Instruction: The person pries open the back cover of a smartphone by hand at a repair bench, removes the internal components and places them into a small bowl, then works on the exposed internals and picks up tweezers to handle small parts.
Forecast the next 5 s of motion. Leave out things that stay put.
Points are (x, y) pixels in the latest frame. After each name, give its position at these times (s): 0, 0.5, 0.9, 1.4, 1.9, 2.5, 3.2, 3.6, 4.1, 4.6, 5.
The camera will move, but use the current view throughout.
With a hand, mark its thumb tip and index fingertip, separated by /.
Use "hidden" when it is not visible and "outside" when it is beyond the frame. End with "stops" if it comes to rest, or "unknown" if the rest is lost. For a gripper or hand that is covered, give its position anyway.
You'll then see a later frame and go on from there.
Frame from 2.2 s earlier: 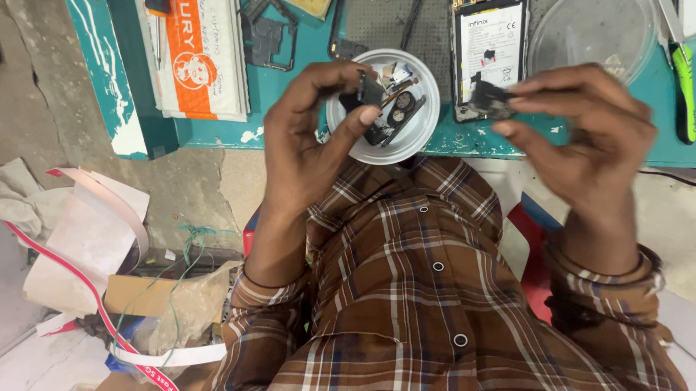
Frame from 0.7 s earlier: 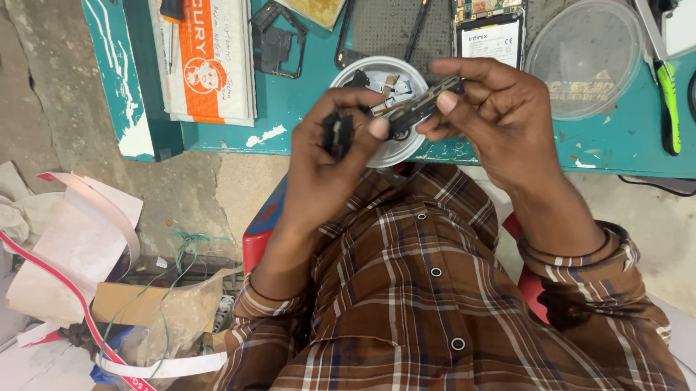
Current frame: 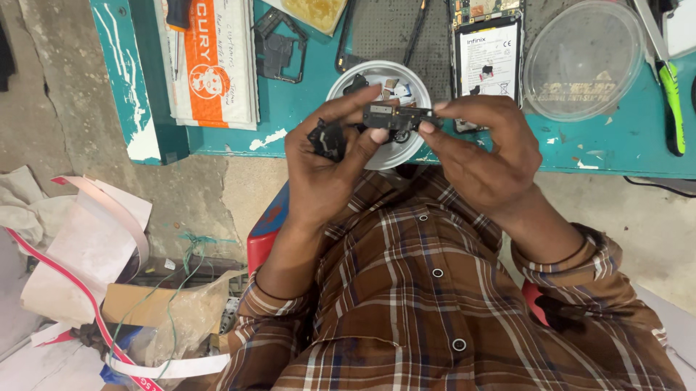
bunch of black phone parts: (327, 139) (391, 144) (400, 121) (305, 125) (331, 133) (278, 143) (324, 136) (380, 138) (389, 153) hidden hidden
black phone speaker module: (400, 117) (444, 120) (483, 122) (482, 120) (408, 119) (396, 107) (383, 94) stops
black phone speaker module: (355, 86) (355, 86) (355, 86) (355, 86) (360, 96) (366, 106) (419, 121) (451, 134) (476, 127) (490, 120) (498, 120)
left hand: (383, 133)/(374, 91) (425, 163)/(406, 61) (445, 127)/(418, 35) (292, 96)/(323, 91) (299, 108)/(339, 70) (263, 110)/(278, 97) (373, 131)/(363, 104) (426, 133)/(426, 115) (421, 137)/(419, 122) (445, 131)/(443, 131) (450, 139)/(454, 133)
right hand: (422, 138)/(426, 132) (438, 186)/(425, 144) (504, 148)/(505, 129) (510, 136)/(512, 121) (435, 143)/(452, 125) (399, 127)/(403, 116) (457, 127)/(454, 111) (484, 148)/(479, 137) (501, 143)/(491, 127) (495, 141)/(494, 125) (490, 138)/(514, 98)

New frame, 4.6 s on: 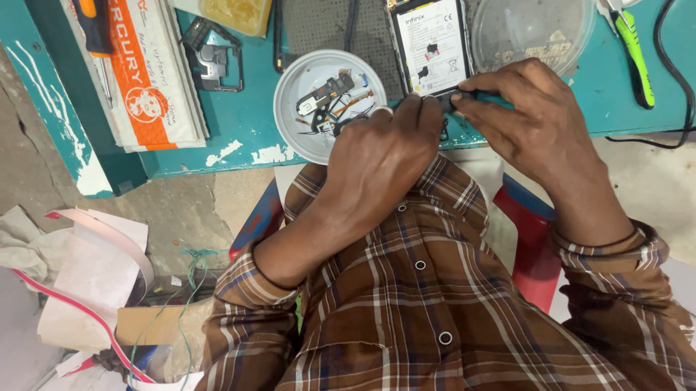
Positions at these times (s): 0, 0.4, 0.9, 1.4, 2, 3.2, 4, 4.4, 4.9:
bunch of black phone parts: hidden hidden hidden (287, 145) (237, 153) (271, 153) (323, 148) (339, 132) (306, 143)
black phone speaker module: (325, 93) (325, 93) (325, 93) (325, 93) (325, 93) (312, 102) (391, 117) (433, 102) (437, 105)
black phone speaker module: (446, 100) (455, 98) (448, 99) (436, 105) (435, 103) (314, 136) stops
left hand: (411, 115)/(409, 116) (418, 123)/(421, 116) (412, 122)/(408, 122) (350, 121)/(334, 102) (263, 134)/(266, 131) (317, 135)/(292, 132) (370, 132)/(367, 111) (382, 117)/(369, 76) (358, 123)/(343, 88)
right hand: (464, 118)/(459, 102) (459, 116)/(475, 71) (467, 117)/(463, 103) (458, 123)/(448, 107) (467, 122)/(438, 107) (365, 87)/(342, 68) (424, 121)/(418, 96) (461, 117)/(449, 99) (459, 126)/(439, 108)

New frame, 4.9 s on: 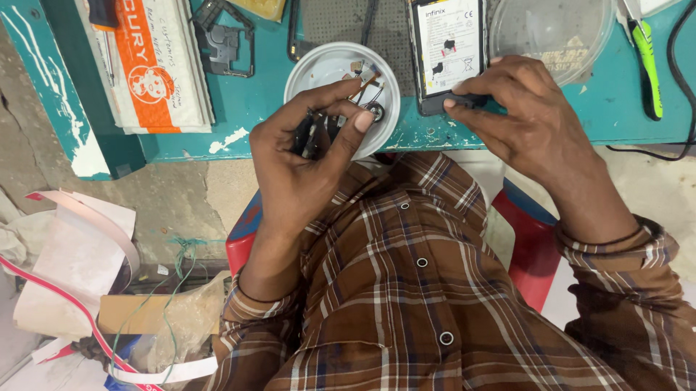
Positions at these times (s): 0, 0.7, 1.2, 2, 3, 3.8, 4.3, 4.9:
white plastic bowl: (343, 101) (343, 101) (343, 101) (343, 101) (346, 91) (400, 139) (433, 150) (421, 195)
clear round plastic lid: (550, 29) (550, 29) (550, 29) (550, 29) (569, 20) (604, 71) (441, 145) hidden
bunch of black phone parts: (312, 134) (251, 133) (249, 131) (347, 89) (344, 80) (399, 126) (430, 140) hidden
black phone speaker module: (449, 103) (447, 103) (363, 75) hidden hidden hidden hidden hidden
black phone speaker module: (330, 125) (330, 125) (330, 125) (330, 125) (331, 124) (373, 167) hidden hidden
left hand: (368, 116)/(355, 80) (286, 117)/(290, 98) (178, 116)/(243, 116) (385, 189)/(291, 77) (386, 139)/(254, 70) (417, 203)/(336, 96) (432, 220)/(393, 95) (417, 218)/(425, 143)
right hand: (466, 127)/(448, 107) (462, 114)/(459, 88) (401, 85)/(401, 51) (519, 79)/(558, 31) (525, 79)/outside (655, 156)/outside (445, 217)/(463, 131) (418, 204)/(415, 156)

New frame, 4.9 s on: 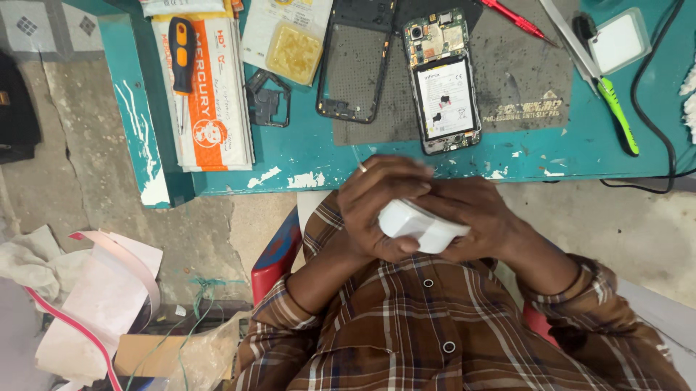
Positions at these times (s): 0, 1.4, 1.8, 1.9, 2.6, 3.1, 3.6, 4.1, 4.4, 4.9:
opened smartphone with exposed battery: (443, 83) (443, 83) (443, 83) (443, 83) (450, 82) (445, 82) (445, 83) (443, 84) (449, 82) (427, 104)
left hand: (418, 241)/(424, 180) (334, 197)/(305, 137) (336, 184)/(305, 135) (344, 177)/(313, 135) (369, 165)/(342, 148) (369, 154)/(349, 151) (369, 154)/(349, 151) (368, 152)/(349, 149) (391, 147)/(365, 113) (425, 126)/(398, 82)
right hand: (424, 238)/(418, 194) (679, 56)/outside (583, 103)/(636, 82) (512, 121)/(551, 103) (458, 141)/(483, 122) (462, 140)/(470, 145) (459, 140)/(468, 147) (436, 136)/(472, 105) (441, 133)/(486, 109) (460, 126)/(478, 107)

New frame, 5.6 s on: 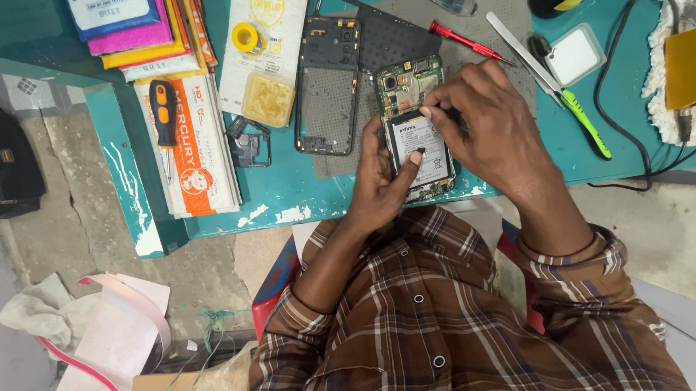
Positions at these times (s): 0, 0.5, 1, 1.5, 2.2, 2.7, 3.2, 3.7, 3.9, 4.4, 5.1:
opened smartphone with exposed battery: (416, 130) (417, 130) (395, 137) (405, 146) (407, 145) (411, 145) (409, 155) (408, 159) (412, 159) (411, 162) (409, 164)
left hand: (417, 154)/(394, 110) (418, 154)/(395, 109) (394, 146)/(378, 117) (404, 144)/(396, 125) (408, 145)/(398, 128) (414, 149)/(403, 131) (407, 142)/(401, 131) (412, 148)/(398, 133) (415, 151)/(401, 133) (415, 160)/(400, 139) (413, 162)/(398, 140)
right hand: (426, 115)/(436, 104) (428, 114)/(441, 100) (544, 52)/(546, 47) (535, 83)/(543, 68) (431, 137)/(438, 131) (423, 136)/(432, 131) (431, 157)/(428, 145) (434, 153)/(439, 149) (431, 157)/(435, 148) (427, 165)/(426, 157) (421, 165)/(421, 146)

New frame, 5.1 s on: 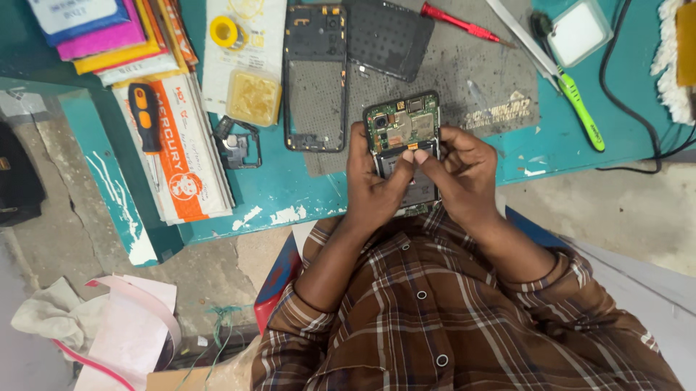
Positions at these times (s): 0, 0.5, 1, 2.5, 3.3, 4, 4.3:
opened smartphone with exposed battery: (406, 154) (426, 136) (432, 139) (437, 152) (429, 134) (433, 144) (430, 142)
left hand: (410, 151)/(393, 129) (432, 136)/(406, 83) (446, 148)/(414, 89) (449, 174)/(415, 117) (433, 131)/(407, 67) (429, 149)/(402, 76) (426, 150)/(393, 78)
right hand: (419, 154)/(418, 134) (447, 135)/(436, 106) (457, 142)/(441, 96) (458, 161)/(438, 117) (491, 152)/(542, 78) (443, 139)/(448, 120) (439, 143)/(446, 125)

